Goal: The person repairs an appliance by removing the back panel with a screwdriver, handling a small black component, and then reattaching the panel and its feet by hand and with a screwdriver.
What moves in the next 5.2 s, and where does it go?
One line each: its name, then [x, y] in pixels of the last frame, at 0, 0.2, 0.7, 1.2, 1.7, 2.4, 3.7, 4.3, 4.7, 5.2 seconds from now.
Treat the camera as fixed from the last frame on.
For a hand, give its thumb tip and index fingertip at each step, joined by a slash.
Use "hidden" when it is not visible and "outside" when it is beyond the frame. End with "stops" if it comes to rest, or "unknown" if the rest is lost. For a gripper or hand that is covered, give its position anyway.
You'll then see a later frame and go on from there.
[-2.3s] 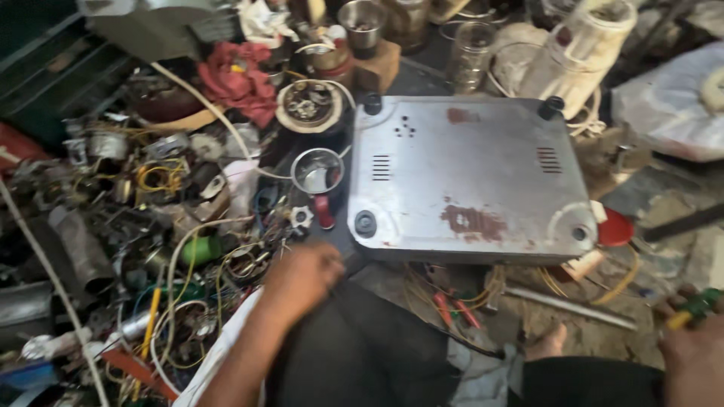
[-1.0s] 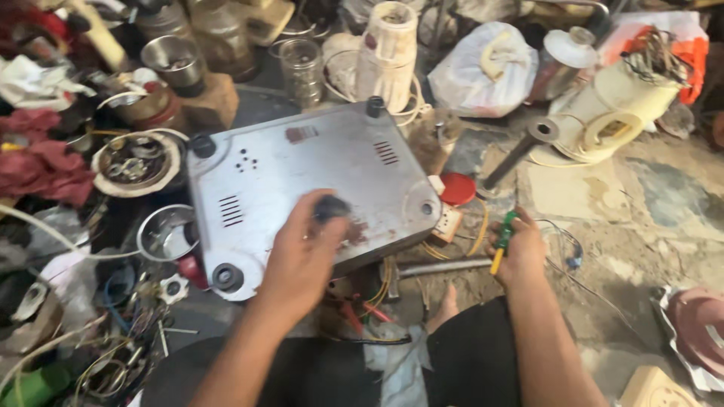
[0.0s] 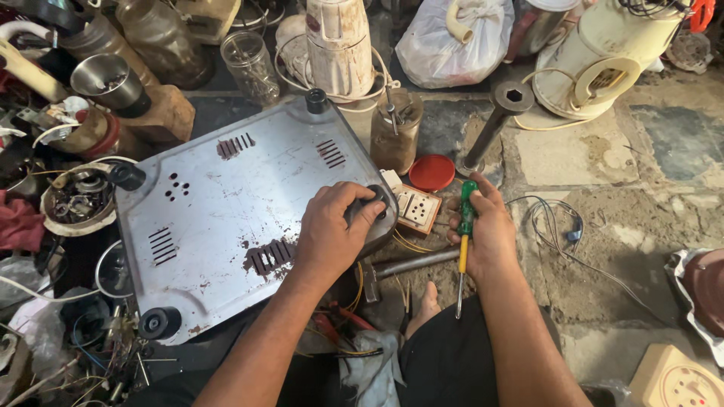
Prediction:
green-handled screwdriver with yellow shaft: [465, 235] [465, 235] [464, 232] [465, 223] [457, 165] [420, 169] [386, 174] [381, 182] [386, 179] [390, 174]
black rubber foot: [374, 201] [377, 201] [380, 213] [379, 213] stops
left hand: [382, 205]/[370, 197] [381, 209]/[370, 201] [389, 227]/[380, 215] [386, 232]/[378, 184] [383, 234]/[379, 200] [383, 237]/[380, 204] stops
right hand: [478, 193]/[473, 174] [477, 191]/[473, 173] [480, 189]/[476, 171] [480, 192]/[502, 166] [494, 143]/[554, 94] [439, 147]/[476, 90] [381, 151]/[381, 78] [377, 154]/[382, 86] [381, 153]/[384, 85] [385, 153]/[392, 81]

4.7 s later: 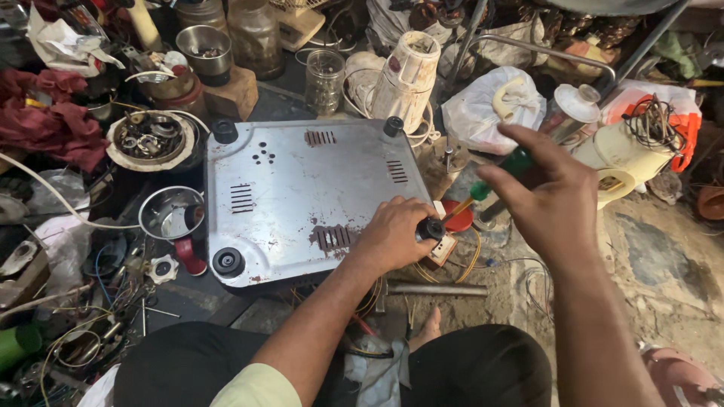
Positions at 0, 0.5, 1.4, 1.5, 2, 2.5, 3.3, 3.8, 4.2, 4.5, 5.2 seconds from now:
green-handled screwdriver with yellow shaft: [480, 191] [482, 189] [482, 188] [481, 190] [481, 189] [480, 194] [488, 197] [479, 193] [479, 195] [478, 190] [485, 109]
left hand: [431, 241]/[433, 220] [431, 242]/[432, 219] [430, 242]/[432, 220] [430, 241]/[432, 220] [432, 243]/[434, 220] [438, 251]/[430, 222] [438, 251]/[432, 223] [439, 251]/[433, 224] [437, 247]/[431, 221] [437, 249]/[429, 224] [409, 150]/[403, 122]
right hand: [485, 170]/[503, 123] [485, 172]/[508, 122] [492, 175]/[511, 123] [491, 175]/[510, 123] [494, 175]/[514, 134] [495, 192]/[501, 138] [510, 191]/[520, 138] [493, 183]/[504, 142] [486, 177]/[514, 140] [484, 185]/[508, 137] [506, 78]/[533, 67]

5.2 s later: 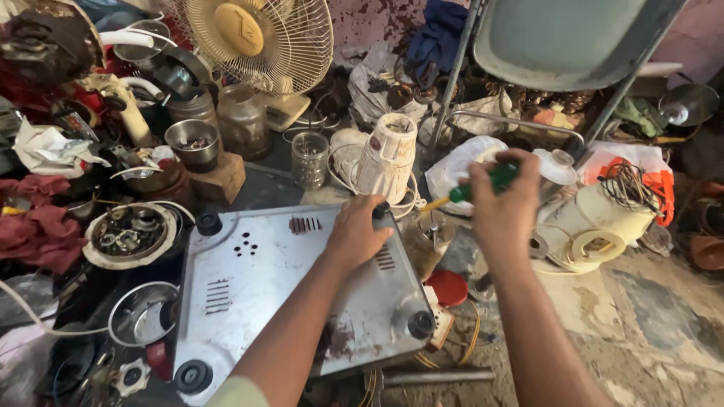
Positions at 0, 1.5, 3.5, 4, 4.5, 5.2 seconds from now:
green-handled screwdriver with yellow shaft: [458, 194] [391, 159] hidden hidden [404, 173] [287, 166]
left hand: [390, 230]/[382, 203] [383, 217]/[373, 198] [388, 213]/[378, 195] [388, 215]/[378, 196] [389, 213]/[379, 195] [221, 241]/[211, 225]
right hand: [473, 165]/[498, 154] [391, 148]/[400, 112] unknown

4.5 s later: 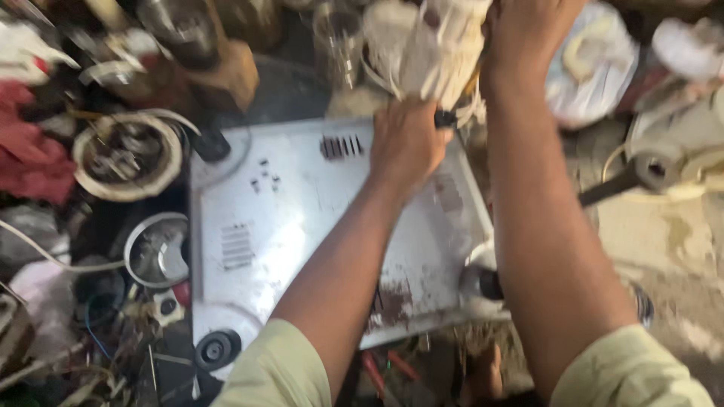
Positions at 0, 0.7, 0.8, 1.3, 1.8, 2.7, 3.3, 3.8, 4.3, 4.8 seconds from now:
green-handled screwdriver with yellow shaft: [475, 75] [312, 64] [255, 64] [217, 74] [168, 88] [166, 80] [132, 85] [174, 84] [221, 88] [225, 149]
left hand: [448, 134]/[437, 108] [230, 172]/[215, 149] [216, 171]/[178, 132] [240, 173]/[229, 134] [241, 171]/[230, 132] [244, 166]/[235, 132] [244, 169]/[234, 136] [243, 169]/[233, 136] [243, 165]/[232, 133] [166, 263]/[163, 228]
right hand: outside outside outside outside outside/[148, 18] outside/[143, 7] outside outside/[156, 30] outside/[199, 20] outside

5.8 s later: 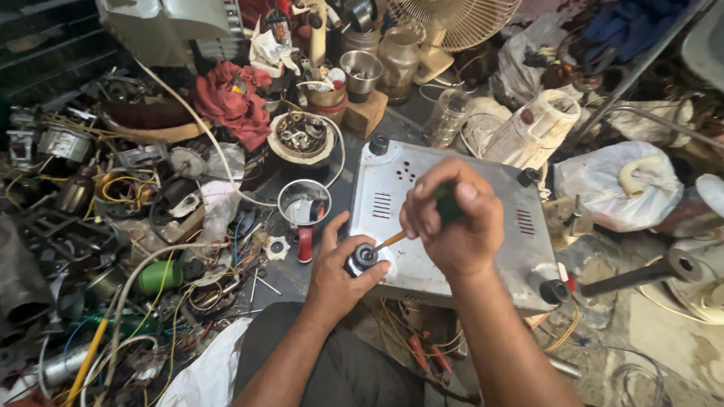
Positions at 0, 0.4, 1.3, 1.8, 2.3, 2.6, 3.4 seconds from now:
green-handled screwdriver with yellow shaft: [421, 224] [405, 207] hidden hidden [396, 219] [391, 223] [416, 224]
right hand: [471, 186]/[429, 191] [395, 190]/[408, 148] unknown

